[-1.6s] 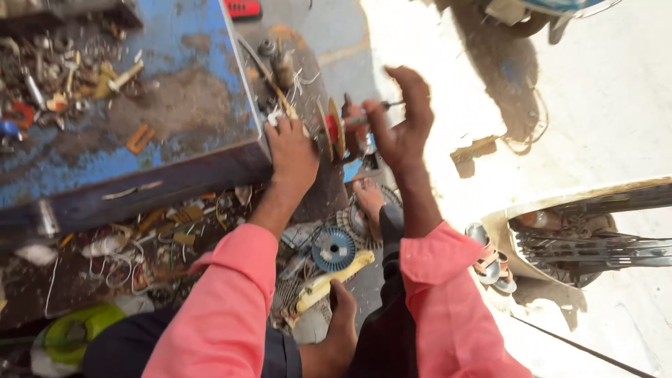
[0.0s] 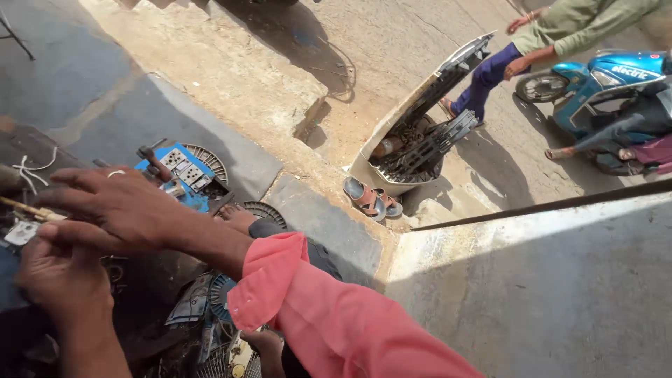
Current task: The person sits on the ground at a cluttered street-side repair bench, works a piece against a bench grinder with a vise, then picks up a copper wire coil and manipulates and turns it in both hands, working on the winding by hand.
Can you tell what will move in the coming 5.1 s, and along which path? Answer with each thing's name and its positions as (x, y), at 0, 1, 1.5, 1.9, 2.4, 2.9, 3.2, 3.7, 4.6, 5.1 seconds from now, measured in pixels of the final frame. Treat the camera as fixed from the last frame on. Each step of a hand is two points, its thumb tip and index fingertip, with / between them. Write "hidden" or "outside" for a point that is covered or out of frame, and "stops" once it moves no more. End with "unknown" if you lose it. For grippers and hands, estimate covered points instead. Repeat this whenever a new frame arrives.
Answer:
red bobbin between two tan discs: hidden hidden hidden hidden hidden hidden (78, 223) (63, 233) (70, 236) (56, 247)

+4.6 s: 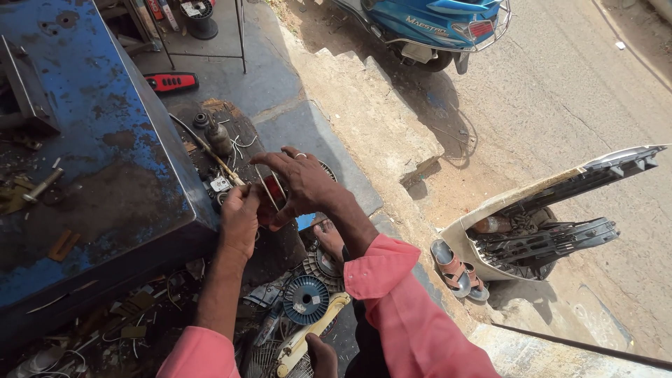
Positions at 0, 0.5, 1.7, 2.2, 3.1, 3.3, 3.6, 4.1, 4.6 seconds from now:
left hand: (264, 186)/(259, 179) (263, 188)/(263, 186) (263, 188)/(271, 193) (261, 186)/(260, 187) (260, 195)/(260, 197) stops
right hand: (277, 230)/(252, 160) (277, 228)/(250, 162) (274, 225)/(251, 160) (276, 224)/(254, 163) (280, 216)/(256, 158) stops

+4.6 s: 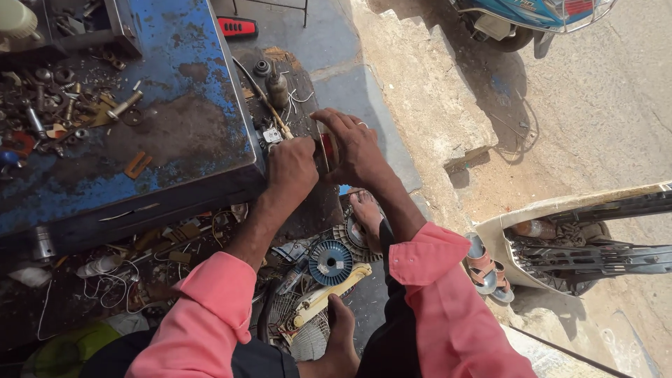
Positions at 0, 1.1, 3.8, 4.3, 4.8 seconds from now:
red bobbin between two tan discs: (327, 149) (301, 136) (281, 192) stops
left hand: (310, 157)/(309, 157) (325, 240)/(313, 215) unknown
right hand: (326, 180)/(317, 116) (325, 166)/(307, 87) unknown

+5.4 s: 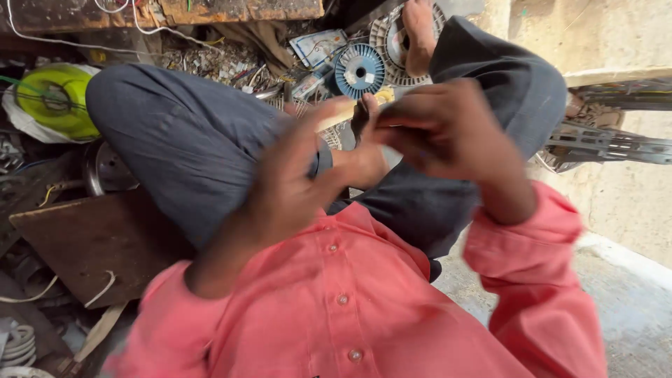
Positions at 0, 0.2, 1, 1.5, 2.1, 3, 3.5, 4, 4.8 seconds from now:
thin copper wire: (368, 131) (372, 98) (377, 119) (352, 104) outside hidden hidden hidden outside
left hand: (350, 163)/(338, 107) (318, 109)/(315, 106) (365, 128)/(355, 120) (351, 122)/(352, 112) outside outside outside outside outside
right hand: (386, 136)/(384, 126) (427, 86)/(429, 91) (391, 114)/(394, 110) (383, 80)/(356, 82) outside outside outside outside outside

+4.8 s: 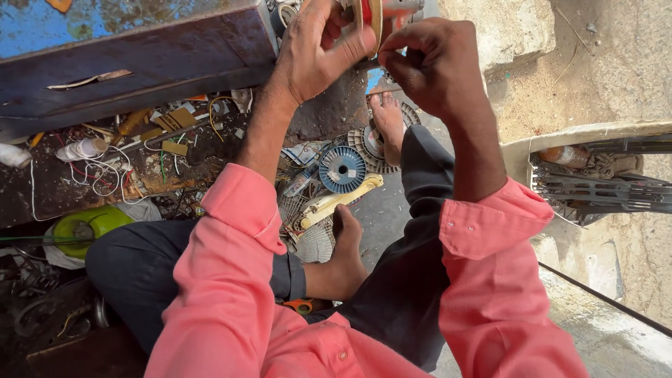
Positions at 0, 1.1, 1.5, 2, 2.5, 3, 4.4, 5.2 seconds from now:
red bobbin between two tan discs: (368, 19) (361, 7) (347, 21) (343, 17) (366, 10) (350, 25) (358, 30) (354, 32)
metal crank handle of the winder: hidden hidden (410, 29) outside (439, 7) (406, 4) (412, 68) (409, 17)
thin copper wire: (376, 58) (378, 90) (367, 79) (362, 88) (367, 91) (364, 94) (363, 102) (363, 101)
left hand: (362, 26)/(356, 10) (368, 60)/(357, 56) (370, 72)/(356, 72) (361, 100)/(364, 95) (363, 112)/(364, 98) (364, 116)/(364, 101) (365, 129)/(362, 111) (365, 134)/(362, 113)
right hand: (389, 58)/(388, 53) (398, 82)/(399, 85) (408, 1)/(401, 13) outside outside/(461, 2) outside (421, 100)/(422, 99) (419, 8)/(418, 25)

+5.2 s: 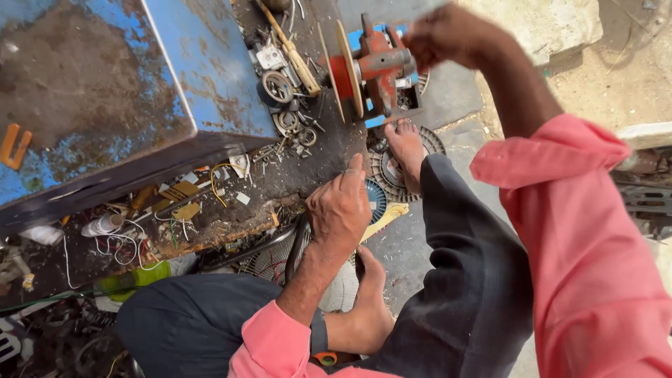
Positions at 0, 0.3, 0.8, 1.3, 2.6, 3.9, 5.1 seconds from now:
red bobbin between two tan discs: (341, 71) (334, 72) (343, 81) (343, 83) (346, 85) (349, 87) (352, 90)
metal crank handle of the winder: (398, 44) (403, 35) (410, 40) (422, 65) (427, 57) (407, 34) (425, 111)
right hand: (407, 34)/(409, 49) (430, 17)/(426, 19) (440, 19)/(440, 35) (445, 45)/(438, 56) outside/(447, 6) outside/(419, 10) (448, 133)/(446, 133)

